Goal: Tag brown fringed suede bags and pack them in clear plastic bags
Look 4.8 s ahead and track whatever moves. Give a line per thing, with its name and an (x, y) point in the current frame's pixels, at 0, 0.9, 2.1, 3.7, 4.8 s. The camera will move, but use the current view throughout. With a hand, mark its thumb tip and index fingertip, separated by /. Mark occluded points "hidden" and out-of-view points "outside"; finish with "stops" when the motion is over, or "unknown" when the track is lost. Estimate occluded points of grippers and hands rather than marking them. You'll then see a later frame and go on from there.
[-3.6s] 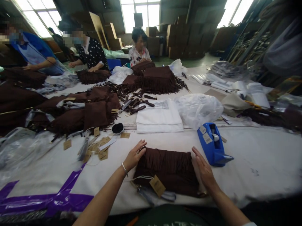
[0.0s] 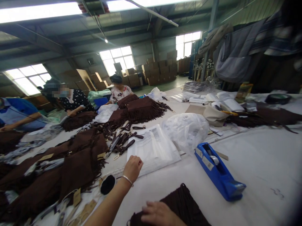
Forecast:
brown fringed suede bag: (177, 208) outside outside outside (166, 217)
clear plastic packing bag: (151, 148) (153, 164) (154, 176) outside outside
left hand: (142, 162)/(141, 165) (157, 186)/(154, 178) (127, 214)/(133, 216) outside outside
right hand: (151, 221)/(145, 203) (177, 171)/(169, 169) (187, 192)/(183, 192) outside outside

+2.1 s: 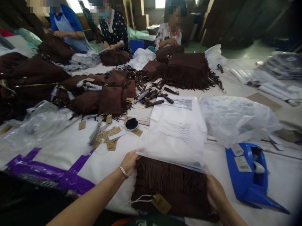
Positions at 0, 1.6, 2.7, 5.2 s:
brown fringed suede bag: (171, 188) (176, 210) (177, 173) (176, 166)
clear plastic packing bag: (175, 139) (177, 199) (178, 195) (171, 183)
left hand: (144, 151)/(146, 154) (126, 223)/(126, 198) (135, 214)/(140, 194) (123, 208)/(143, 198)
right hand: (202, 168)/(194, 165) outside outside/(230, 218) (163, 184)/(153, 173)

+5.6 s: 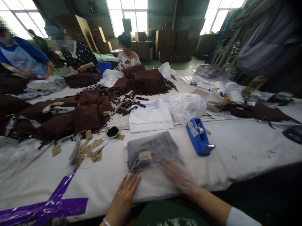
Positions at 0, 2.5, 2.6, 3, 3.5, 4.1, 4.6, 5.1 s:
small translucent plastic packet: hidden (179, 147) (167, 195) (161, 170) (156, 152) stops
left hand: (125, 194)/(141, 180) (140, 185)/(144, 180) (138, 181)/(140, 173) (141, 181)/(147, 174) (135, 198)/(146, 188) (124, 200)/(145, 184) (128, 214)/(135, 189) (122, 176)/(125, 176)
right hand: (174, 183)/(164, 173) (174, 148)/(174, 152) (165, 199)/(163, 201) unknown

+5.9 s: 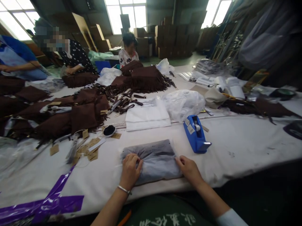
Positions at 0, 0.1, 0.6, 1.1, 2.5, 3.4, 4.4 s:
brown fringed suede bag: (151, 161) (151, 161) (149, 161) (150, 161) (147, 162) (145, 165) (200, 142)
clear plastic packing bag: (151, 163) (151, 163) (147, 163) (148, 162) (147, 163) (147, 166) (199, 147)
left hand: (142, 161)/(140, 163) (142, 161)/(140, 163) (143, 161)/(140, 162) (143, 161)/(140, 162) (140, 161)/(139, 163) (125, 165)/(124, 167) unknown
right hand: (176, 159)/(179, 166) (182, 157)/(184, 163) (209, 138)/(204, 140) (214, 139)/(210, 135) (160, 156)/(155, 139) (132, 165)/(135, 157) (205, 140)/(204, 137)

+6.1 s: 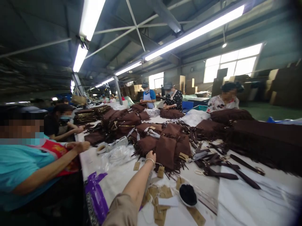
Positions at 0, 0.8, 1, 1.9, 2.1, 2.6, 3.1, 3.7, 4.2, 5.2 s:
brown fringed suede bag: (165, 152) (169, 141) (209, 154) hidden hidden hidden hidden hidden hidden hidden
left hand: (155, 153)/(154, 152) (167, 144)/(167, 141) (189, 182)/(196, 172) outside outside outside unknown

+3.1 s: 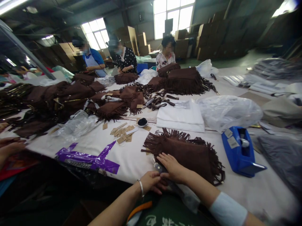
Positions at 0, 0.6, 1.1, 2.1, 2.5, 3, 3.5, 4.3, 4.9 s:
brown fringed suede bag: (185, 158) (182, 155) (182, 157) (181, 152) (186, 154) (178, 154) stops
left hand: (165, 177)/(166, 179) (157, 156)/(158, 157) (156, 149)/(154, 141) (190, 168)/(204, 164) (192, 174)/(208, 172) (149, 143)/(149, 142) (161, 131)/(164, 138) (169, 163)/(176, 154) (166, 151)/(171, 145)
right hand: (161, 175)/(157, 158) (169, 168)/(157, 158) (163, 175)/(152, 164) (231, 181)/(211, 178) (234, 154)/(209, 145) (197, 167)/(192, 153) (196, 133)/(189, 141) (192, 166)/(183, 154) (201, 161)/(192, 156)

